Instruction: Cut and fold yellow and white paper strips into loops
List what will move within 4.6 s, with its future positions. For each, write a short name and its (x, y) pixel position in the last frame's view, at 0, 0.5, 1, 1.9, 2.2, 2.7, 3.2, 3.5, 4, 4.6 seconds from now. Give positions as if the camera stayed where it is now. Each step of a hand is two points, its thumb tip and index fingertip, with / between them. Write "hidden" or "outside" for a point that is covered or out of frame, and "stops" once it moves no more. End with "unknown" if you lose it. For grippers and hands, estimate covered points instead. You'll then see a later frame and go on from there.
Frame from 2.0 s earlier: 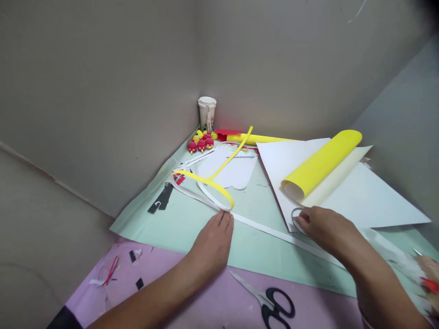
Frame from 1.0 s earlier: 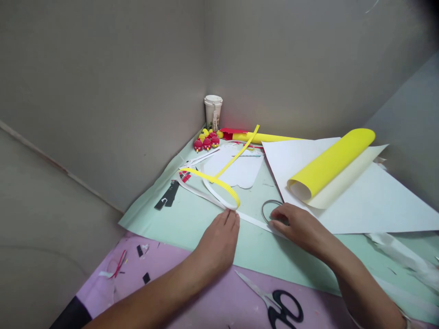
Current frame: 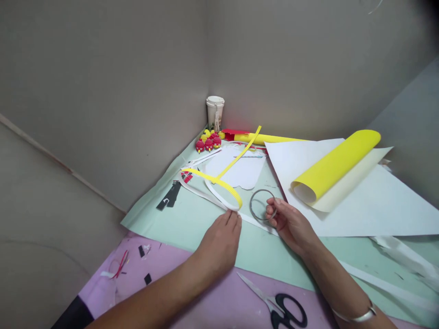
thin roll of tape: (263, 205) (258, 204) (261, 202) (268, 202) (269, 204) (258, 218) (259, 214) (270, 209) stops
left hand: (232, 238)/(241, 218) (233, 239)/(240, 218) (232, 238)/(241, 218) (232, 237)/(241, 218) (232, 236)/(241, 218) (234, 235)/(243, 219) (236, 235)/(242, 218) (235, 234)/(243, 219) (239, 231)/(245, 218) (249, 209)/(253, 204)
right hand: (276, 200)/(268, 204) (268, 210)/(261, 206) (269, 209)/(263, 200) (274, 206)/(268, 206) (286, 200)/(283, 220) (269, 209)/(261, 219) (271, 210)/(264, 215) (282, 201)/(277, 217) (283, 202)/(279, 218) (293, 200)/(287, 225)

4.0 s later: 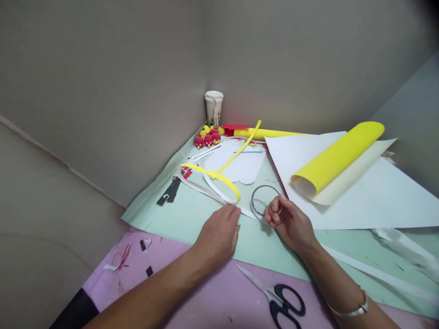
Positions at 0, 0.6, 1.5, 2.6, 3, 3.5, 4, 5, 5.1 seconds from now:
thin roll of tape: (266, 202) (268, 203) (255, 190) (251, 196) stops
left hand: (237, 225)/(243, 212) (247, 203)/(251, 198) (242, 191)/(242, 195) (249, 196)/(249, 203) (257, 202)/(253, 211) (257, 203)/(254, 212) (254, 199)/(251, 211) (259, 203)/(254, 216) (258, 203)/(254, 215)
right hand: (281, 196)/(276, 211) (291, 193)/(285, 218) (261, 214)/(263, 197) (260, 212)/(255, 207) (260, 214)/(255, 211) (260, 215)/(255, 217) (259, 214)/(257, 218) stops

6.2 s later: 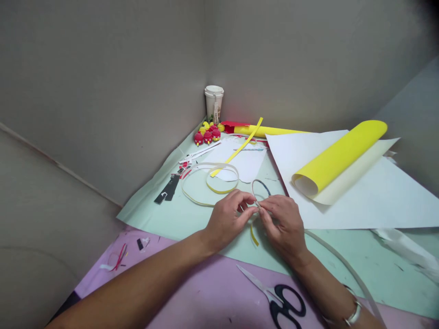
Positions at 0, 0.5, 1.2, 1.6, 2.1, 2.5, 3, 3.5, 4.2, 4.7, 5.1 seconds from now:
thin roll of tape: (261, 193) (261, 194) (266, 211) (273, 209) (282, 207) (289, 207) (270, 222) (265, 232) (265, 233) (264, 236) (263, 237)
looped yellow and white paper strip: (210, 184) (210, 184) (210, 184) (210, 184) (209, 182) (211, 198) (214, 188) (221, 186) stops
long white strip with yellow back: (328, 248) (328, 248) (328, 248) (328, 248) (328, 248) (328, 248) (328, 248) (304, 220) (302, 214) (295, 208) (293, 207)
left hand: (257, 208)/(256, 203) (255, 206)/(253, 208) (249, 194)/(244, 199) (250, 196)/(244, 199) (228, 199)/(231, 194) (235, 208)/(242, 207) (235, 218)/(243, 210) (240, 229)/(242, 213) stops
right hand: (263, 210)/(258, 206) (259, 211)/(256, 208) (266, 208)/(261, 201) (262, 207)/(259, 203) (278, 195)/(275, 196) (287, 193)/(284, 196) (264, 210)/(260, 211) (251, 206)/(251, 208) (253, 210)/(252, 211) (251, 212)/(251, 211) (249, 212)/(248, 212)

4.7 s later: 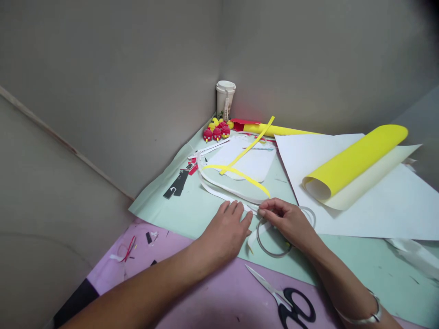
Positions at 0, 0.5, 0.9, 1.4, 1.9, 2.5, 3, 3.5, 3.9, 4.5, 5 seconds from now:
long white strip with yellow back: (309, 211) (307, 210) (307, 209) (307, 208) (307, 209) (310, 211) (311, 211) (311, 210) (312, 210) (316, 214) (313, 251)
left hand: (250, 230)/(252, 212) (249, 229)/(253, 213) (249, 228)/(253, 212) (250, 229)/(253, 213) (250, 230)/(253, 213) (249, 230)/(252, 213) (253, 230)/(251, 207) (256, 229)/(250, 207) (256, 231)/(251, 207) (256, 230)/(255, 210) (259, 230)/(258, 209)
right hand: (261, 211)/(261, 211) (260, 212)/(258, 212) (260, 212)/(258, 213) (259, 212)/(257, 213) (260, 212)/(258, 213) (263, 212)/(259, 212) (263, 212)/(258, 213) (263, 212)/(259, 214) (265, 210)/(261, 213) (267, 211)/(264, 211) (271, 212)/(266, 211)

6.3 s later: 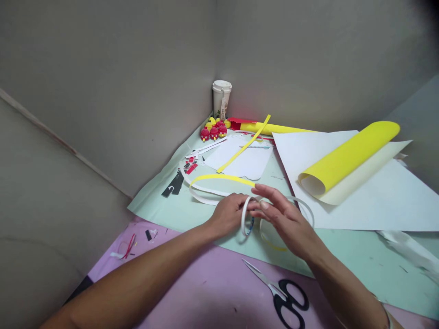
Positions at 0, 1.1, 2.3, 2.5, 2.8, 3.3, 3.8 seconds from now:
long white strip with yellow back: (302, 207) (295, 223) (309, 247) (310, 247) (323, 224) (325, 224) (299, 250)
left hand: (255, 205)/(254, 215) (254, 200)/(258, 204) (254, 200)/(257, 206) (254, 201)/(257, 205) (256, 202)/(258, 207) (257, 203)/(257, 210) (258, 204)/(257, 212)
right hand: (264, 202)/(256, 188) (282, 229)/(269, 229) (269, 210)/(269, 219) (272, 207)/(275, 218) (270, 205)/(272, 209) (272, 209)/(267, 211) (274, 211)/(263, 205)

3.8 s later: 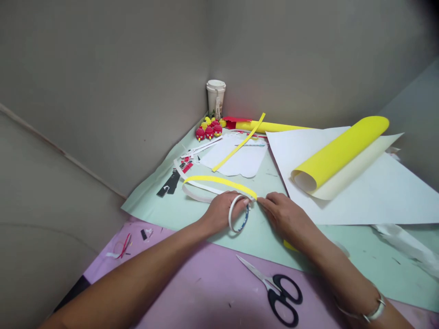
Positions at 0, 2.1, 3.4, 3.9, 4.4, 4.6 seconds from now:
thin roll of tape: (239, 214) (251, 227) (256, 235) stops
long white strip with yellow back: (292, 245) hidden (326, 220) stops
left hand: (250, 201)/(250, 209) (249, 210)/(256, 208) (248, 218)/(258, 210) stops

